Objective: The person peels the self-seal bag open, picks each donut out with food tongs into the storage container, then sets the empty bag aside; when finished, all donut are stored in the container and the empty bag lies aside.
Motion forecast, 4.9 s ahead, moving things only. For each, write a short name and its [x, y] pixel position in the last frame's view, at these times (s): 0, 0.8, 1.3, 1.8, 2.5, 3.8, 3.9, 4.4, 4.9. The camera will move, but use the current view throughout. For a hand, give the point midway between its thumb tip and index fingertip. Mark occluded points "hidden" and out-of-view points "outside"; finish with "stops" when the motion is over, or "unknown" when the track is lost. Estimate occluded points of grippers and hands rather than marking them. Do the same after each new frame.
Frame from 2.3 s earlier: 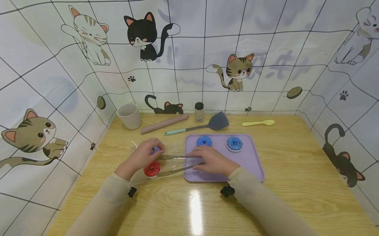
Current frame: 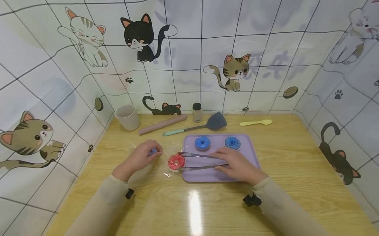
metal food tongs: [205, 161] [239, 160] [259, 163] [269, 165] [272, 167] [218, 156] [213, 155] [196, 158] [184, 155]
red sprinkled donut: [176, 162] [209, 157] [228, 157] [236, 159] [239, 161] stops
right hand: [213, 162] [250, 163] [271, 166] [280, 168] [283, 171] [227, 158] [222, 157] [203, 158] [193, 156]

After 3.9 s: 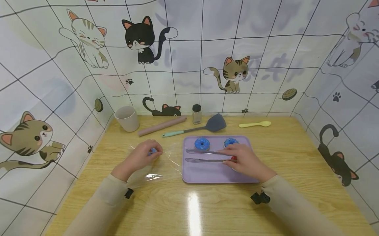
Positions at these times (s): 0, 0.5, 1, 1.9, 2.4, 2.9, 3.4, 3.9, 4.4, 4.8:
metal food tongs: [213, 157] [196, 159] [184, 156] [178, 157] [177, 157] [183, 161] [191, 163] [202, 165] [216, 168] [227, 168]
blue frosted donut: [152, 152] [152, 152] [152, 152] [152, 152] [152, 152] [155, 159] [162, 163] [172, 164] [185, 165] [196, 164]
left hand: [164, 154] [163, 153] [164, 153] [165, 154] [165, 155] [164, 156] [163, 157] [162, 158] [159, 159] [157, 160]
right hand: [222, 158] [203, 159] [193, 157] [184, 159] [184, 159] [188, 162] [197, 164] [209, 167] [223, 169] [235, 171]

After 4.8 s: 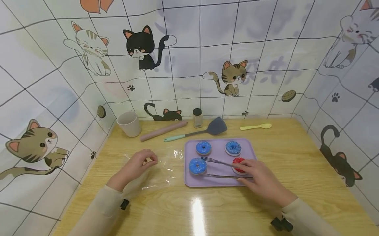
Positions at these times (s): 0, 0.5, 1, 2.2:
metal food tongs: [229, 170] [236, 173] [240, 174] [285, 155]
blue frosted donut: [198, 167] [205, 169] stops
right hand: [237, 173] [245, 176] [248, 177] [295, 162]

